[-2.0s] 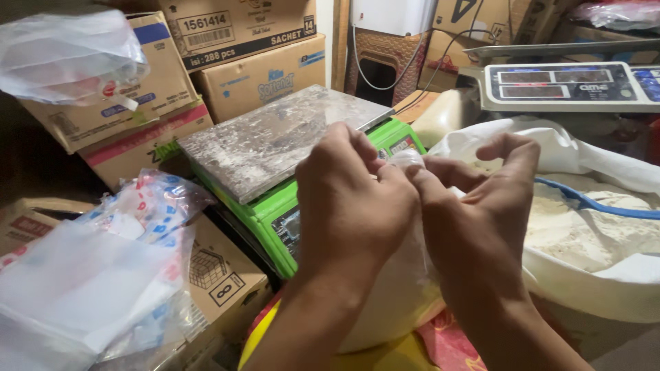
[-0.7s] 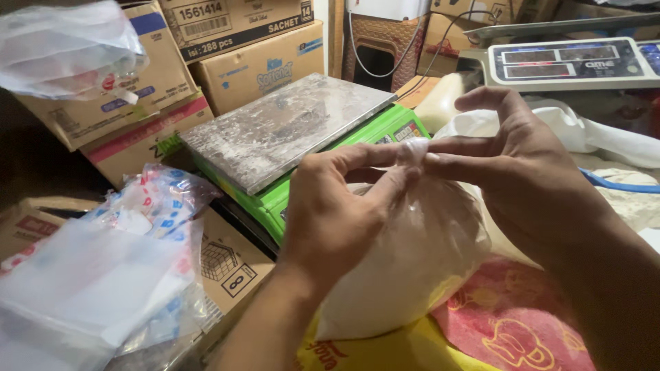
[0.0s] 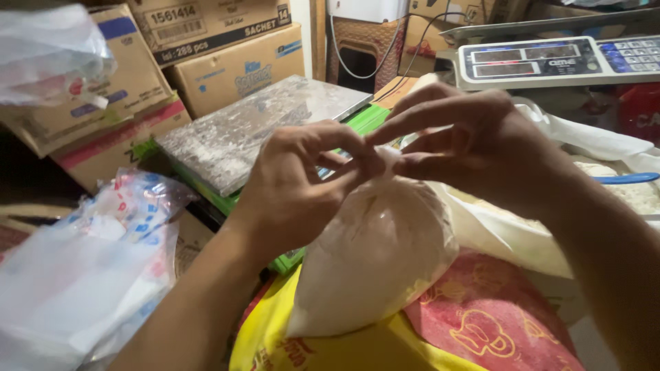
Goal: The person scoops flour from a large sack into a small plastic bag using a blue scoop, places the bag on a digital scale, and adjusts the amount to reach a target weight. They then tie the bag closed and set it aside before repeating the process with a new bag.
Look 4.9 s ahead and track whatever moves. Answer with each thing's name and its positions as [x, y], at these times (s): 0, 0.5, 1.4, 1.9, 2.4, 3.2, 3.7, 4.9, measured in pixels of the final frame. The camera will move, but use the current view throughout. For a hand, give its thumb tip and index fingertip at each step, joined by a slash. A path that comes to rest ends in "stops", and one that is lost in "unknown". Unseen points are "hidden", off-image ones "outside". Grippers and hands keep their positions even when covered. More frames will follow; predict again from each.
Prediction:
plastic bag filled with flour: [373, 253] [377, 255] [381, 258] [377, 252] [375, 248] [388, 259] [392, 258] [372, 259]
left hand: [378, 166]/[387, 163] [364, 143]/[376, 148] [403, 137]/[391, 133] [403, 151]/[417, 163] [392, 136]/[396, 169] [410, 146]/[421, 162] [399, 144]/[414, 166] [400, 134]/[391, 143]
right hand: [398, 165]/[379, 134] [402, 167]/[395, 146] [413, 168]/[425, 179] [393, 125]/[396, 147] [408, 113]/[412, 149] [404, 104]/[409, 143] [432, 66]/[433, 98] [400, 173]/[410, 178]

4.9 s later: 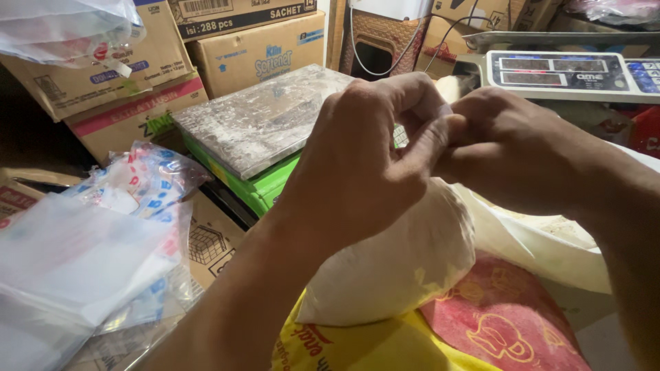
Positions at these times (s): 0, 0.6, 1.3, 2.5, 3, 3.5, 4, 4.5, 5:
plastic bag filled with flour: [397, 253] [391, 240] [387, 238] [387, 247] [382, 242] [383, 242] [399, 245] [403, 244] [381, 222]
left hand: [446, 125]/[433, 134] [412, 135]/[397, 128] [420, 101]/[436, 130] [420, 109]/[416, 126] [387, 123]/[395, 94] [394, 135]/[412, 124] [419, 128]/[429, 146] [416, 139]/[420, 154] [396, 273]/[327, 138]
right hand: [430, 168]/[438, 174] [428, 124]/[444, 163] [433, 100]/[446, 143] [426, 164]/[422, 167] [403, 138]/[413, 167] [411, 116]/[429, 162] [432, 94]/[433, 127] [446, 87]/[454, 124] [418, 257]/[393, 206]

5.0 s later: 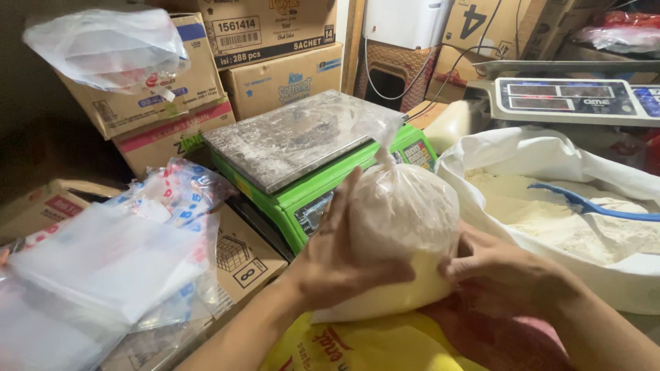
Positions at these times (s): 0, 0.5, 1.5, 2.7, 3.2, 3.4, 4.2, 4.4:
plastic bag filled with flour: [400, 237] [415, 243] outside outside outside outside hidden hidden
left hand: [415, 285]/[350, 157] [390, 323]/[348, 189] [621, 329]/[599, 152] outside outside outside outside outside
right hand: [436, 270]/[410, 223] [446, 303]/[409, 246] outside outside outside outside outside outside

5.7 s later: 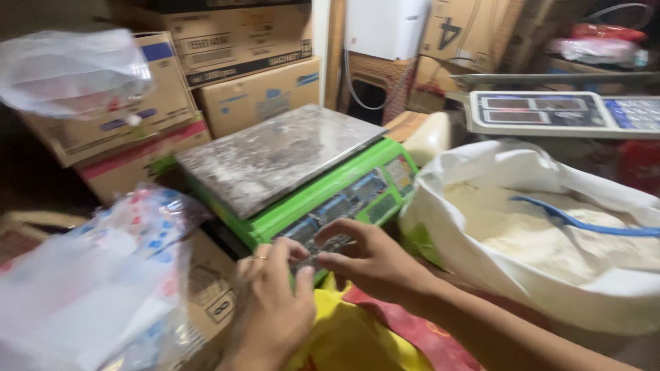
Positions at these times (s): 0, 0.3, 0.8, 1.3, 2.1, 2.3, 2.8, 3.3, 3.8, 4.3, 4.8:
empty clear plastic bag: hidden [37, 295] [68, 276] [158, 257] [290, 227] [337, 217] [370, 224] [405, 233] [320, 213] [240, 239] [101, 88]
left hand: [307, 267]/[300, 249] [182, 294]/[128, 261] [141, 301]/[99, 276] [94, 302]/[70, 288] [145, 273]/[117, 259] [292, 212]/[275, 199] [332, 246]/[296, 221] [308, 271]/[251, 265] [243, 252]/[253, 253] [120, 205]/[95, 196] outside
right hand: [320, 257]/[316, 244] [198, 278]/[203, 276] [182, 265]/[195, 273] [233, 205]/[234, 212] [380, 169]/[380, 178] [406, 163]/[404, 172] [459, 180]/[454, 169] [491, 174]/[479, 159] [382, 116]/[376, 106] [318, 174]/[315, 177] [243, 115]/[230, 114]

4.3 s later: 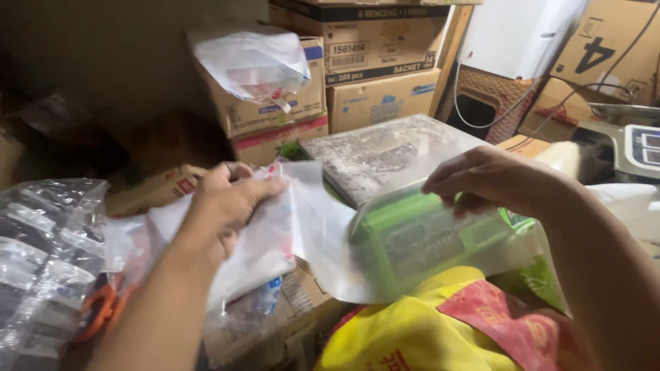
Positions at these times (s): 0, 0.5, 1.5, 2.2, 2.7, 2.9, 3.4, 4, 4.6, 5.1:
empty clear plastic bag: [361, 232] [287, 87] [277, 36] [250, 58] stops
empty clear plastic bag: hidden hidden hidden hidden hidden hidden [234, 248] [219, 245] [225, 263] [228, 259]
left hand: [276, 181]/[257, 171] [170, 32]/[166, 38] outside [206, 11]/[215, 27] [200, 232]/[146, 205] [222, 252]/[180, 231] [206, 274]/[147, 256] [198, 249]/[183, 254] [204, 232]/[206, 247] [159, 224]/[154, 238]
right hand: [441, 187]/[433, 189] [384, 122]/[370, 119] [324, 49]/[323, 49] [273, 11]/[286, 59] [248, 203]/[259, 197] [256, 248]/[274, 225] [298, 200]/[309, 179] [212, 258]/[213, 261] [232, 254]/[228, 253] [265, 217]/[256, 212]

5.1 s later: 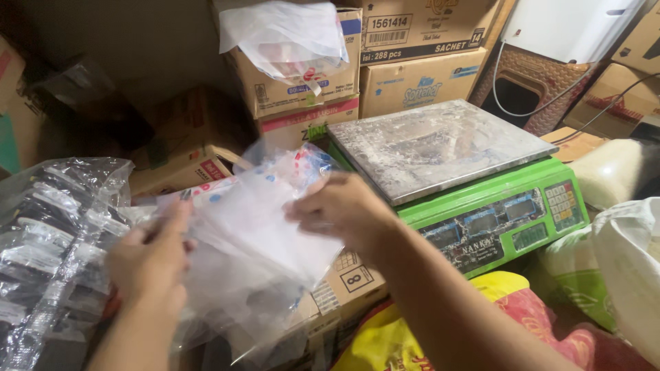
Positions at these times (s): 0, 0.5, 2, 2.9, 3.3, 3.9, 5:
empty clear plastic bag: [253, 253] [307, 174] [453, 184] [490, 213] [531, 215] [534, 216] [537, 214]
left hand: [183, 211]/[177, 224] [325, 245]/[310, 218] [361, 220]/[358, 225] [417, 218]/[418, 223] [474, 225]/[470, 258] [501, 265]/[481, 286] [477, 241]/[474, 244]
right hand: [295, 213]/[285, 206] [337, 146]/[340, 154] [572, 147]/[570, 150] [479, 179]/[479, 178] [470, 222]/[462, 241] [490, 252]/[477, 262] [515, 230]/[511, 237]

